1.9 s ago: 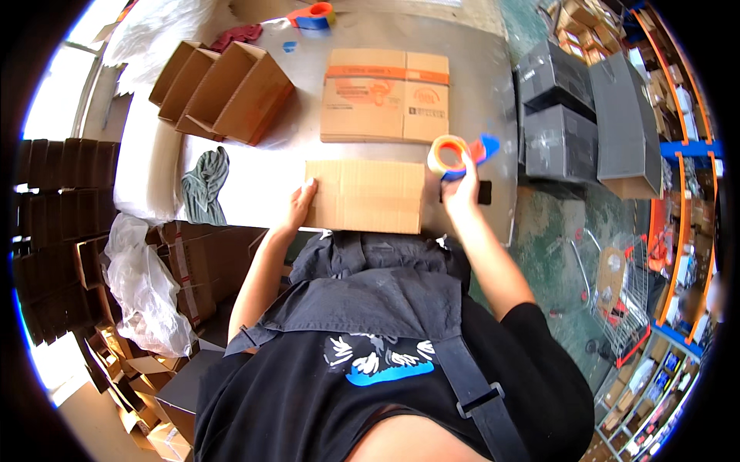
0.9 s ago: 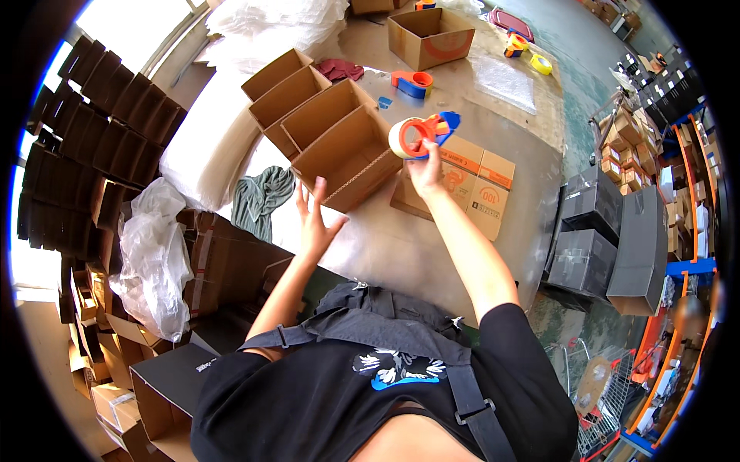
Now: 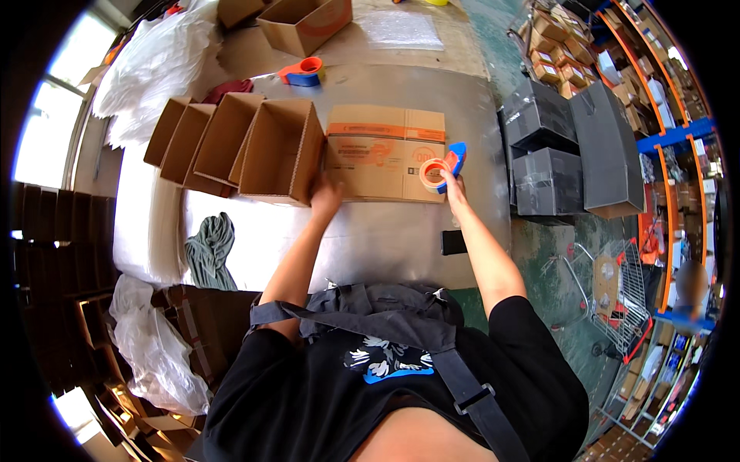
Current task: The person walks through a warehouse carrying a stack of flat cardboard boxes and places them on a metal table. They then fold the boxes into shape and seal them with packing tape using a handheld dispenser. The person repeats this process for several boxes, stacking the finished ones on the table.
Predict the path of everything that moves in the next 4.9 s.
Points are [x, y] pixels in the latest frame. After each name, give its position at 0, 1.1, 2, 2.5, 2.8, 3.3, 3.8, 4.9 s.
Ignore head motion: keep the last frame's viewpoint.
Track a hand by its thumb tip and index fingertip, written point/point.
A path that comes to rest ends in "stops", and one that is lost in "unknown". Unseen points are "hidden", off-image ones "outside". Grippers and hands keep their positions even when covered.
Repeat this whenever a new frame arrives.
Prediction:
blue and orange tape dispenser: [443, 169] [494, 237] [455, 293] [414, 269] [432, 255] [431, 180] [446, 217] [404, 281]
brown cardboard box with orange print: [385, 152] [382, 251] [381, 280] [394, 277] [397, 280] [402, 270] stops
left hand: [343, 185]/[329, 174] [295, 248]/[292, 252] [321, 285]/[312, 310] [367, 282]/[355, 287] [388, 323]/[374, 310] [379, 289]/[371, 256] [383, 290]/[378, 259] [314, 266]/[315, 270]
right hand: [442, 171]/[444, 170] [482, 251]/[478, 221] [468, 314]/[443, 273] [429, 273]/[410, 273] [448, 266]/[416, 258] [459, 185]/[414, 184] [449, 236]/[434, 218] [429, 291]/[402, 277]

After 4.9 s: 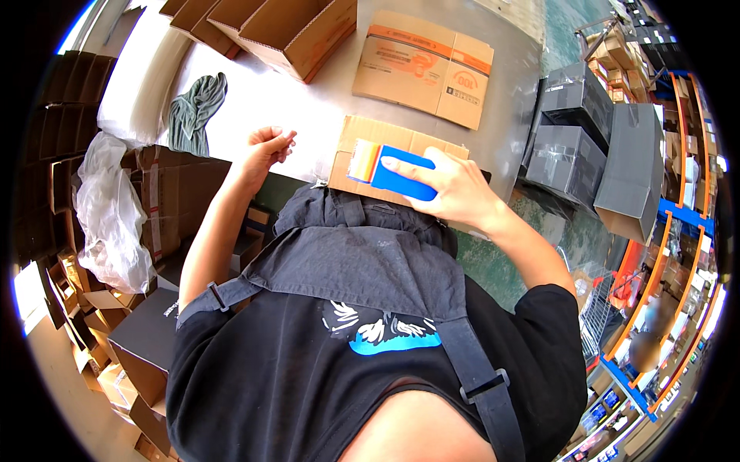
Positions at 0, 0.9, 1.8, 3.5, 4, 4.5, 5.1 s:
blue and orange tape dispenser: [391, 171] [372, 162] [468, 189] [279, 71] [485, 91] [483, 110] [469, 154]
brown cardboard box with orange print: [397, 162] [400, 161] [400, 165] [204, 120] [206, 100] stops
brown cardboard box with orange print: [424, 68] [424, 68] [424, 68] [424, 68] [424, 68] [429, 69] [374, 115]
left hand: [293, 132]/[293, 137] [343, 135]/[353, 140] [335, 138]/[338, 139] [174, 161]/[169, 167] [344, 77]/[337, 66] [362, 90]/[344, 79] [235, 124]/[247, 103]
right hand: [416, 196]/[391, 163] [390, 187]/[367, 154] [463, 185]/[463, 172] [298, 70]/[285, 91] [484, 96]/[482, 94] [480, 113]/[481, 110] [460, 170]/[471, 132]

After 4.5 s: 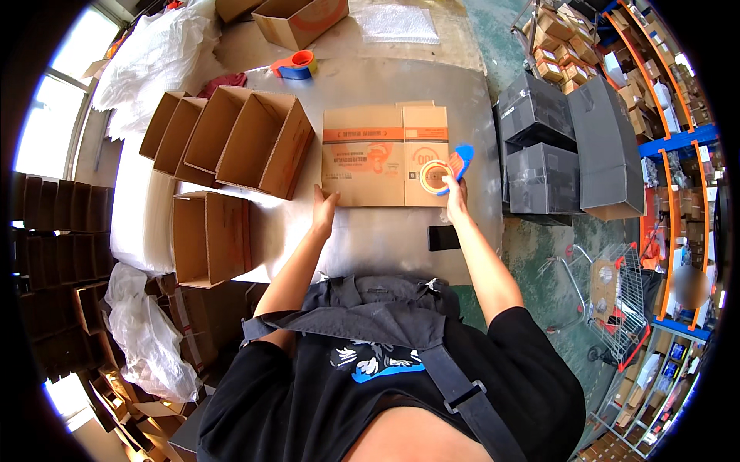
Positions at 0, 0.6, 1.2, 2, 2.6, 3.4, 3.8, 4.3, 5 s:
blue and orange tape dispenser: [446, 171] [439, 230] [378, 285] [386, 279] [368, 195] [399, 211] [367, 275] [356, 281] [339, 274]
brown cardboard box with orange print: [385, 156] [343, 235] [336, 250] [351, 272] [352, 268] [356, 274] [350, 275] [350, 275] [365, 253]
left hand: [336, 193]/[319, 185] [240, 265]/[244, 243] [264, 250]/[260, 245] [343, 279]/[326, 281] [340, 287]/[329, 256] [345, 284]/[335, 253] [319, 272]/[317, 249] [311, 265]/[320, 267] [312, 255]/[310, 258]
right hand: [444, 175]/[446, 170] [434, 249]/[436, 208] [386, 284]/[388, 266] [405, 286]/[387, 281] [390, 208]/[337, 196] [402, 241]/[394, 200] [390, 284]/[383, 259] [387, 291]/[350, 277] [361, 289]/[331, 267]

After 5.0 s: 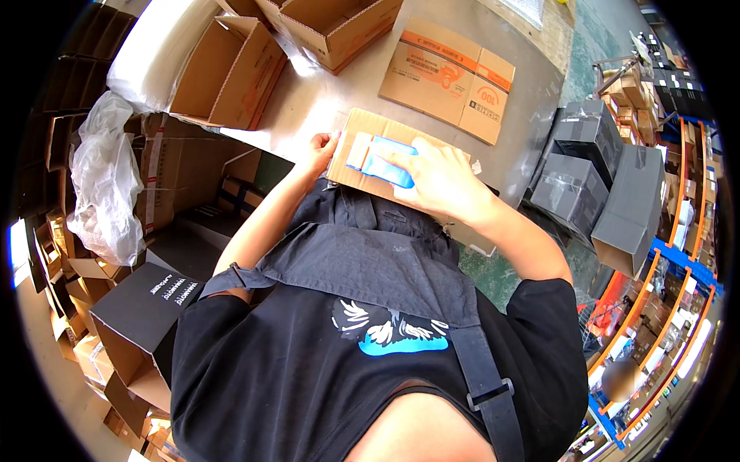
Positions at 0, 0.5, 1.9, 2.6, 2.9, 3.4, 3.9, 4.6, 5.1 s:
blue and orange tape dispenser: [382, 161] [381, 161] [477, 167] [397, 84] [412, 112] [497, 125] [492, 112] [526, 185] [504, 167]
brown cardboard box with orange print: [397, 159] [403, 164] [400, 164] [298, 111] [276, 115] [271, 84] stops
brown cardboard box with orange print: [447, 80] [447, 80] [447, 80] [447, 80] [447, 80] [447, 80] [452, 78] [423, 140] [449, 130]
left hand: [336, 137]/[328, 141] [349, 129]/[352, 134] [347, 112]/[374, 126] [279, 167]/[274, 159] [257, 157]/[244, 165] [344, 81]/[326, 71] [396, 75]/[382, 74] [314, 134]/[310, 116] [361, 135]/[377, 123]
right hand: [397, 188]/[377, 148] [401, 189]/[377, 152] [477, 164]/[461, 150] [413, 99]/[390, 77] [421, 125]/[409, 125] [496, 128]/[495, 126] [497, 117]/[496, 119] [530, 198]/[521, 161] [495, 177]/[495, 152]

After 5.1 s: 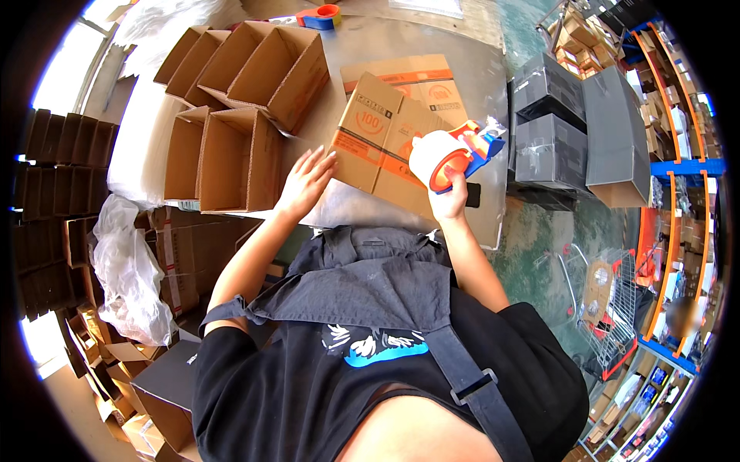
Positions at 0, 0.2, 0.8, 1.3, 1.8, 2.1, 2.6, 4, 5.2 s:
blue and orange tape dispenser: [454, 156] [481, 186] [403, 185] [419, 202] [392, 235] [402, 204] [402, 109] [372, 203] [346, 196]
brown cardboard box with orange print: [391, 144] [398, 151] [365, 163] [343, 183] [358, 207] [355, 210] [363, 197] [362, 192] [378, 190]
left hand: [323, 178]/[333, 164] [326, 166]/[330, 157] [292, 179]/[289, 169] [280, 172]/[268, 192] [331, 210]/[321, 220] [338, 262]/[345, 240] [349, 218]/[338, 189] [336, 192]/[344, 196] [321, 182]/[329, 188]
right hand: [449, 168]/[442, 146] [465, 199]/[463, 172] [403, 196]/[417, 165] [423, 227]/[408, 183] [413, 233]/[384, 206] [419, 205]/[387, 207] [416, 113]/[368, 123] [401, 217]/[368, 190] [370, 215]/[346, 183]

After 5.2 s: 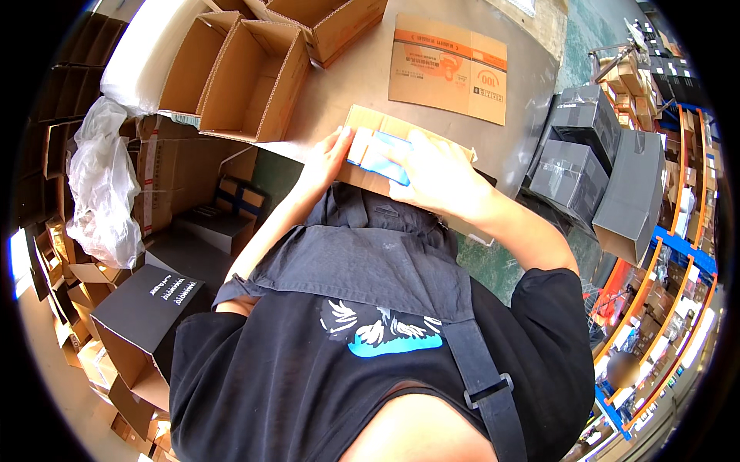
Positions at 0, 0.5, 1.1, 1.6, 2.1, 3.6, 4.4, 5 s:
blue and orange tape dispenser: [379, 156] [471, 189] [475, 170] [482, 158] [491, 139] [489, 86] [512, 143] [432, 167]
brown cardboard box with orange print: [405, 155] [400, 162] [396, 162] [398, 162] [406, 159] outside stops
brown cardboard box with orange print: [449, 68] [449, 68] [449, 68] [449, 68] [449, 68] [438, 58] [416, 92] [409, 105]
left hand: [348, 129]/[351, 136] [348, 126]/[347, 132] [347, 126]/[342, 131] [342, 102]/[366, 135] [354, 93]/[379, 100] [394, 76]/[379, 65] [325, 55]/[325, 41] [331, 66]/[314, 81]
right hand: [399, 184]/[384, 141] [488, 214]/[469, 180] [471, 176]/[477, 154] [489, 161]/[473, 149] [498, 145]/[483, 126] [498, 94]/[500, 99] [513, 157]/[506, 129] [430, 176]/[452, 152]

